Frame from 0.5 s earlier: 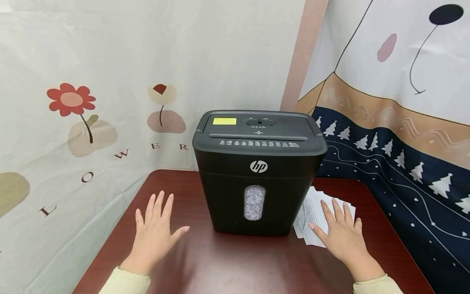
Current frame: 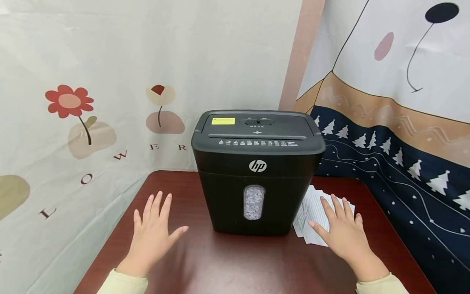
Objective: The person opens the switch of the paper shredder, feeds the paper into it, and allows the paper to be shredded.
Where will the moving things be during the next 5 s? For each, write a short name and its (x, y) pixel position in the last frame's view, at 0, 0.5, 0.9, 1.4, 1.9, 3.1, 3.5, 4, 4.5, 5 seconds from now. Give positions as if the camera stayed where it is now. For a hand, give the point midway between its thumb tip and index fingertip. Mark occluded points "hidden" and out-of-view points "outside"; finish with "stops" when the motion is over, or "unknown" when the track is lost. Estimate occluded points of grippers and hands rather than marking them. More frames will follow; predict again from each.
left hand: (171, 211) (167, 203) (164, 191) (165, 168) (175, 142) (232, 111) (241, 107) (249, 112) (246, 117) (248, 121)
right hand: (309, 212) (313, 203) (315, 193) (319, 180) (319, 167) (298, 157) stops

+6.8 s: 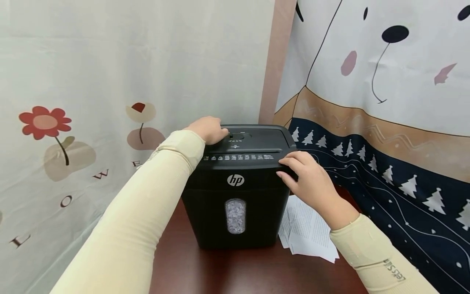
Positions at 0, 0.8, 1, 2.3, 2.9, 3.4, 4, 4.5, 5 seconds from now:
left hand: (217, 125) (206, 135) (200, 140) (181, 169) stops
right hand: (274, 169) (280, 167) (283, 167) (305, 176) (314, 189) (319, 206) (327, 223) (327, 233) (325, 239)

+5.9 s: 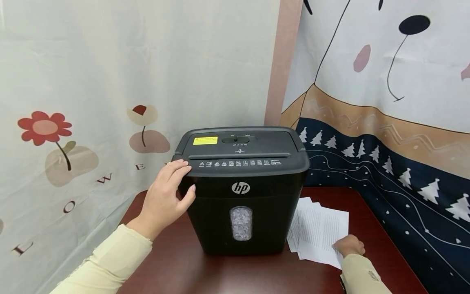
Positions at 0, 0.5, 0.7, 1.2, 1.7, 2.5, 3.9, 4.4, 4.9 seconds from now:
left hand: (183, 177) (183, 177) (184, 177) (184, 177) (183, 177) (183, 176) (183, 176) (184, 173) (196, 168)
right hand: (337, 249) (341, 248) (343, 247) (340, 245) (343, 245) (347, 236) (372, 214) (379, 207) (372, 196)

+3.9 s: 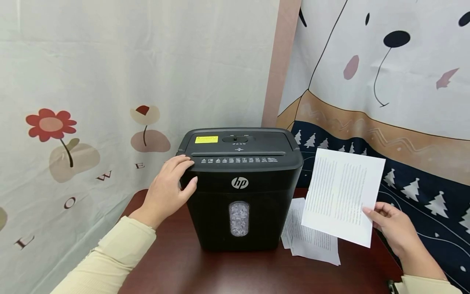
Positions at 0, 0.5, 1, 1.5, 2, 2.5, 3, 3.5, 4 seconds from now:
left hand: (187, 171) (188, 168) (200, 163) (220, 160) (235, 155) (230, 152) (222, 141) (214, 126) (211, 113)
right hand: (359, 208) (364, 201) (358, 190) (333, 179) (309, 172) (293, 164) (283, 159) (277, 142) (272, 131)

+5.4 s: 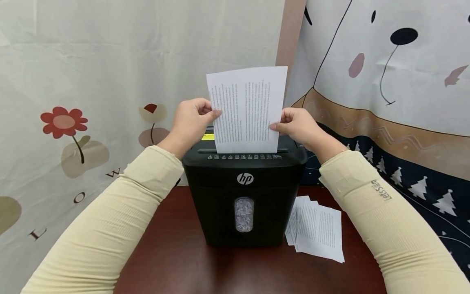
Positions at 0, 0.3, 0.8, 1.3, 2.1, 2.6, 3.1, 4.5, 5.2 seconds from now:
left hand: (213, 114) (213, 119) (213, 125) (211, 125) (209, 129) (209, 132) (211, 134) (210, 144) (200, 149)
right hand: (264, 125) (263, 130) (262, 135) (261, 133) (261, 138) (262, 139) (261, 141) (266, 145) (281, 140)

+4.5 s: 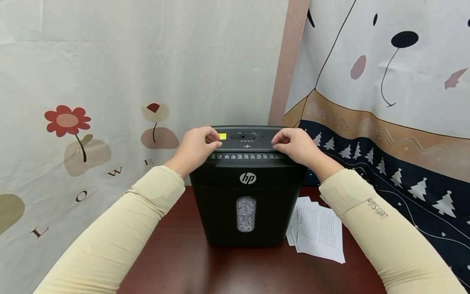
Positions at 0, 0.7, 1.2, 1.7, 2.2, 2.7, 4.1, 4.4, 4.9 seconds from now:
left hand: (213, 143) (203, 149) (200, 162) (197, 169) stops
right hand: (268, 145) (284, 140) (299, 143) (312, 151) (321, 165) (333, 180) (334, 226) (331, 234) (329, 241)

